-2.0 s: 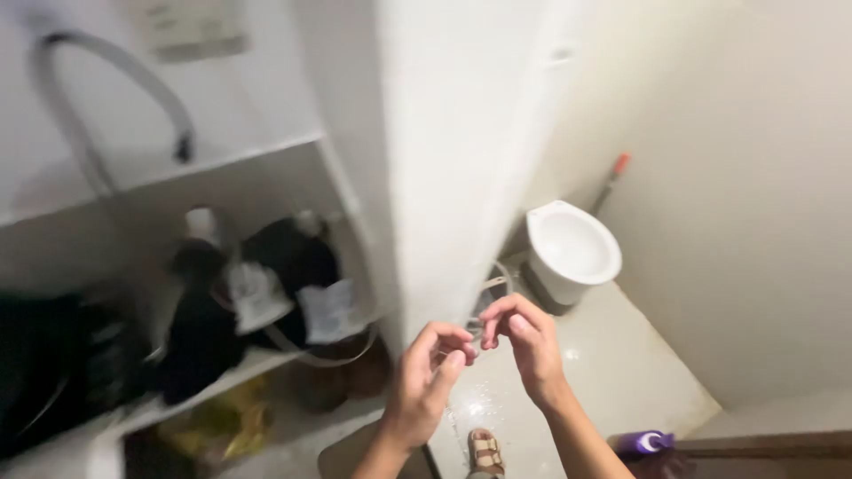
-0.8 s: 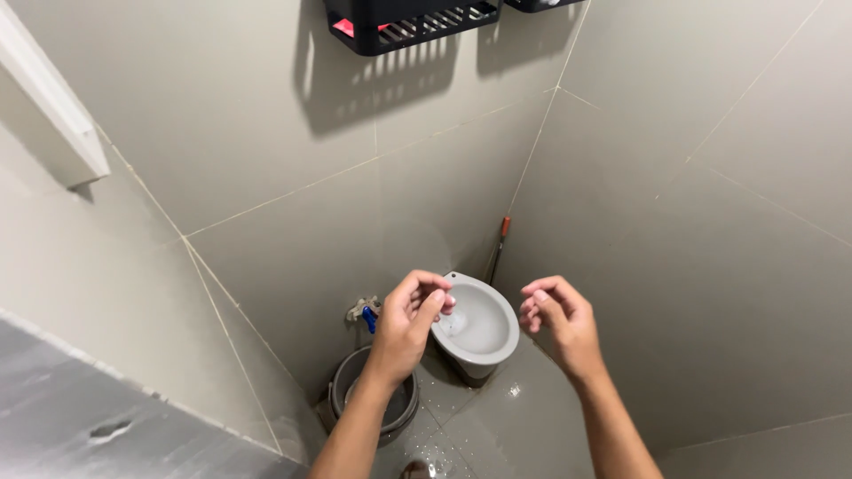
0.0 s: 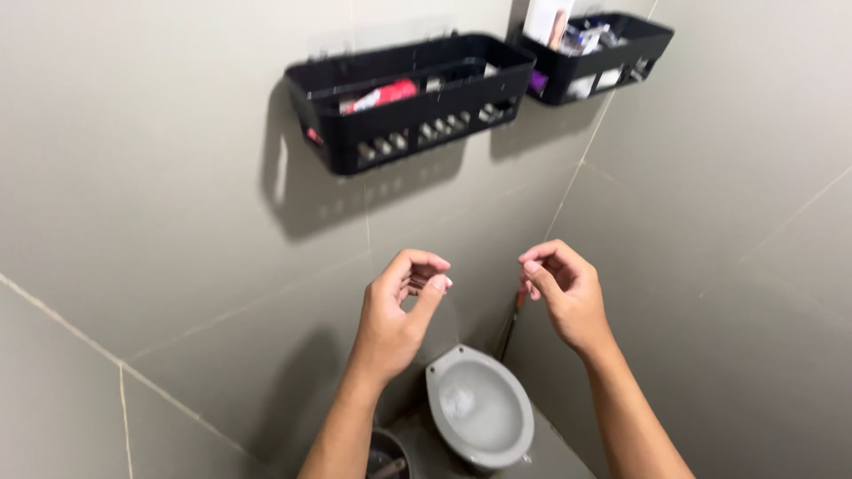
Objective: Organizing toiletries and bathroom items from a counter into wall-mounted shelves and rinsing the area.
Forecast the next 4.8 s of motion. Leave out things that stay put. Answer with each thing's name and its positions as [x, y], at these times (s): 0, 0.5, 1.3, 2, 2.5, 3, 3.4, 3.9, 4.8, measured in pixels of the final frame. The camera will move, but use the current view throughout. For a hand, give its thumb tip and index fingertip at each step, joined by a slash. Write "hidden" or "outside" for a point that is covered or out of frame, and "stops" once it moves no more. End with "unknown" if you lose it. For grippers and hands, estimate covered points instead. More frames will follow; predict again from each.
small red tube: [378, 97] [378, 97] [403, 86] [396, 88] [415, 17] [493, 39] [497, 47] [486, 70] [476, 146]
purple and white tube: [546, 24] [546, 24] [546, 24] [546, 24] [546, 24] [546, 24] outside outside outside
left hand: [443, 278]/[444, 270] [484, 120]/[482, 100] [413, 64]/[392, 50] [387, 90]/[381, 81] [411, 41]/[398, 32] [508, 41]/[491, 51] [516, 39]/[500, 35] [512, 57]/[499, 50] [510, 140]/[496, 121]
right hand: [529, 264]/[524, 263] [558, 145]/[556, 146] [544, 22]/[543, 25] [544, 18]/[545, 25] [562, 25]/[559, 33] outside [525, 15]/outside [523, 20]/outside [574, 15]/outside

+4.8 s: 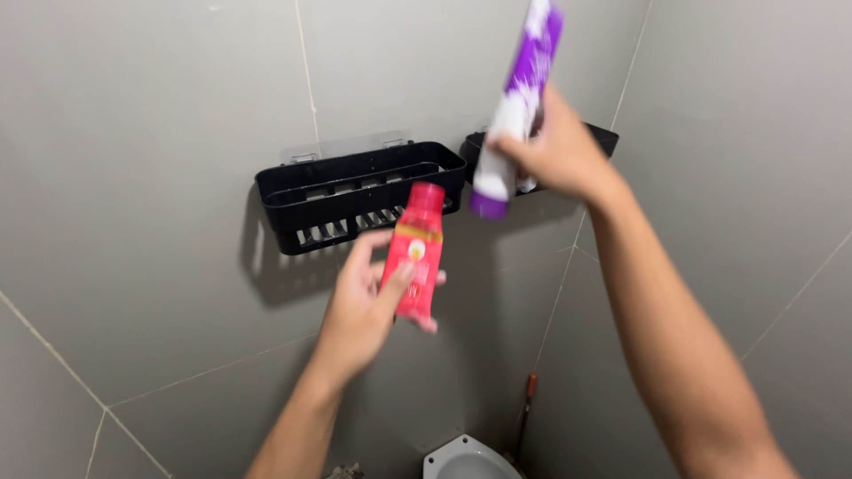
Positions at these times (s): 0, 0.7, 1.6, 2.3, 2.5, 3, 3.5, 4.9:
small red tube: [415, 255] [384, 437] outside hidden hidden hidden hidden hidden
purple and white tube: [518, 109] [471, 373] outside hidden hidden hidden hidden hidden
left hand: [410, 264]/[408, 240] [376, 444]/[387, 434] outside unknown
right hand: [495, 142]/[514, 95] [472, 372]/[447, 361] outside unknown

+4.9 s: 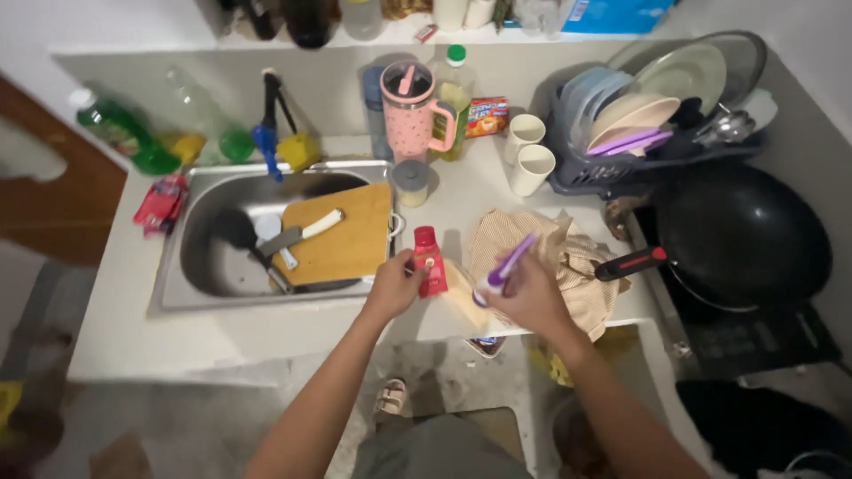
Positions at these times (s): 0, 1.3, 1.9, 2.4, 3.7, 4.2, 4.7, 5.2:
small red tube: [429, 262] [424, 229] [424, 232] [422, 231] hidden hidden hidden hidden
purple and white tube: [503, 271] [450, 216] [451, 217] [454, 216] hidden hidden hidden hidden
left hand: [429, 268]/[422, 263] [423, 226]/[420, 226] [418, 231]/[413, 230] [417, 254]/[410, 245] outside outside unknown
right hand: [483, 291]/[500, 258] [431, 231]/[458, 210] [434, 239]/[467, 209] [439, 235]/[480, 212] outside outside unknown

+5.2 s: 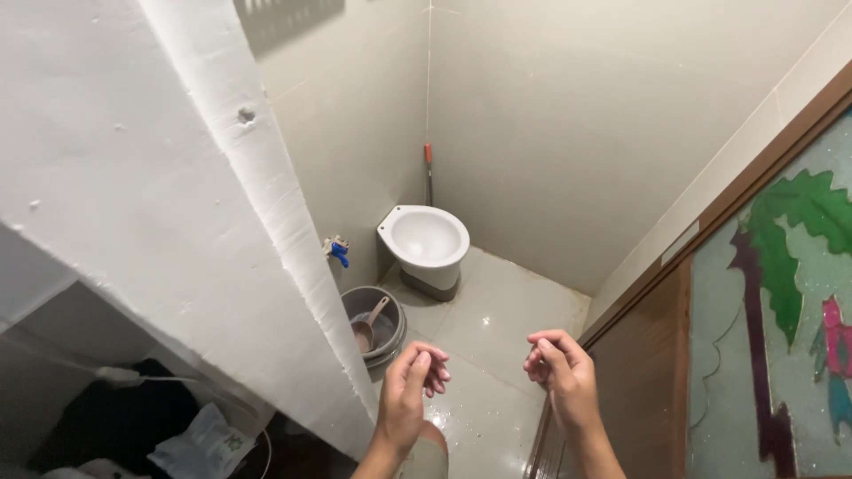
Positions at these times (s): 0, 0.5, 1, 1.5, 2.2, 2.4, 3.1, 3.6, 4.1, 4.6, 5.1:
left hand: [424, 354]/[444, 361] [467, 249]/[478, 252] [451, 164]/[457, 168] [418, 138]/[421, 139] outside outside outside outside outside outside outside
right hand: [543, 343]/[532, 341] [564, 262]/[555, 261] [504, 174]/[497, 179] [466, 133]/[461, 139] [464, 19]/[460, 24] outside outside outside outside outside outside

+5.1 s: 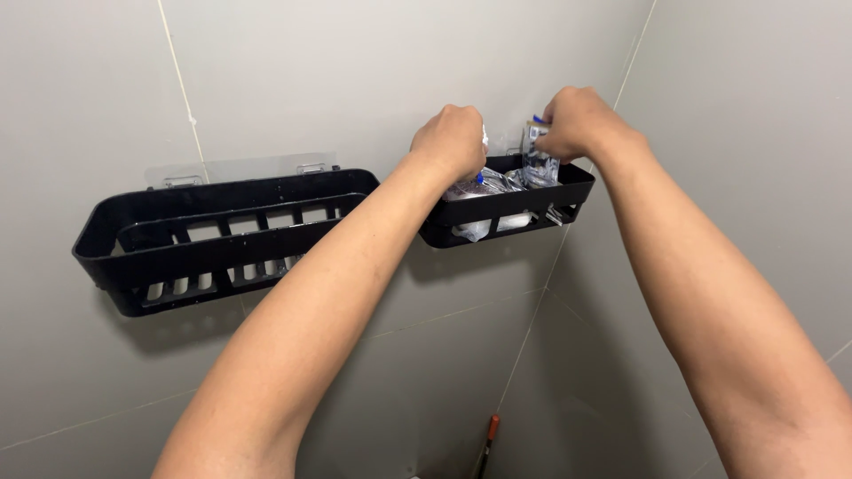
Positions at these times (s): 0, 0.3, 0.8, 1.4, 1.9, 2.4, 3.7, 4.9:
purple disposable razor: [483, 137] [485, 137] [485, 130] [484, 201] outside outside hidden hidden
bunch of silver sachets: [539, 154] [551, 148] [568, 134] [577, 211] [472, 377] outside hidden hidden
left hand: [477, 153]/[467, 150] [466, 157]/[468, 153] [473, 137]/[474, 131] [486, 200]/[483, 196] outside/[388, 475] outside unknown
right hand: [550, 145]/[553, 139] [567, 136]/[566, 139] [590, 129]/[584, 126] [601, 200]/[592, 193] [484, 352]/[472, 344] outside unknown

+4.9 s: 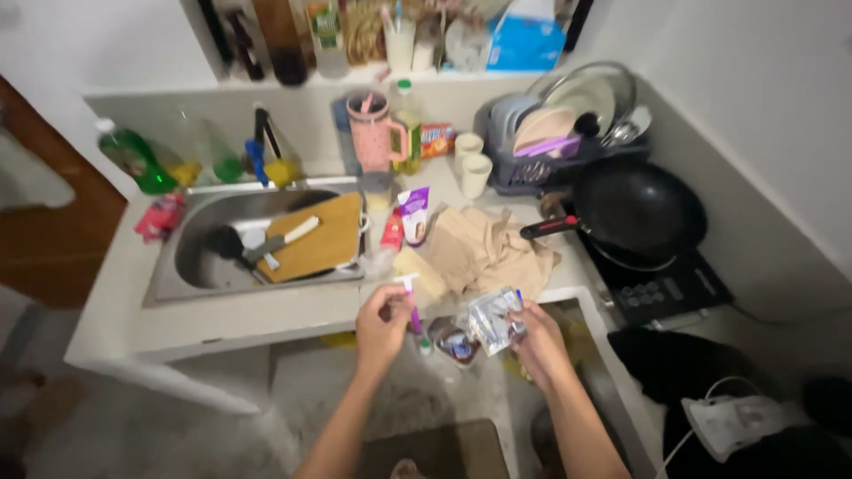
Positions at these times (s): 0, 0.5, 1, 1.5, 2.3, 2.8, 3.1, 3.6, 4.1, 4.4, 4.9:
purple disposable razor: [413, 306] [379, 247] [365, 220] [363, 227] [364, 225] [368, 206] [371, 190] hidden hidden hidden hidden
bunch of silver sachets: [497, 321] [451, 263] [425, 231] [400, 227] [389, 231] [399, 216] [399, 216] [399, 216] hidden hidden hidden
left hand: [410, 300]/[408, 296] [379, 249]/[375, 245] [367, 220]/[364, 218] [363, 227]/[362, 225] [368, 228]/[365, 224] [376, 219]/[376, 214] [429, 201]/[433, 203] [587, 289]/[601, 300] outside outside outside
right hand: [515, 316]/[513, 310] [465, 260]/[465, 256] [436, 230]/[436, 224] [407, 231]/[412, 233] [398, 239]/[409, 231] [414, 229]/[422, 220] [498, 224]/[485, 222] [661, 367]/[636, 346] outside outside unknown

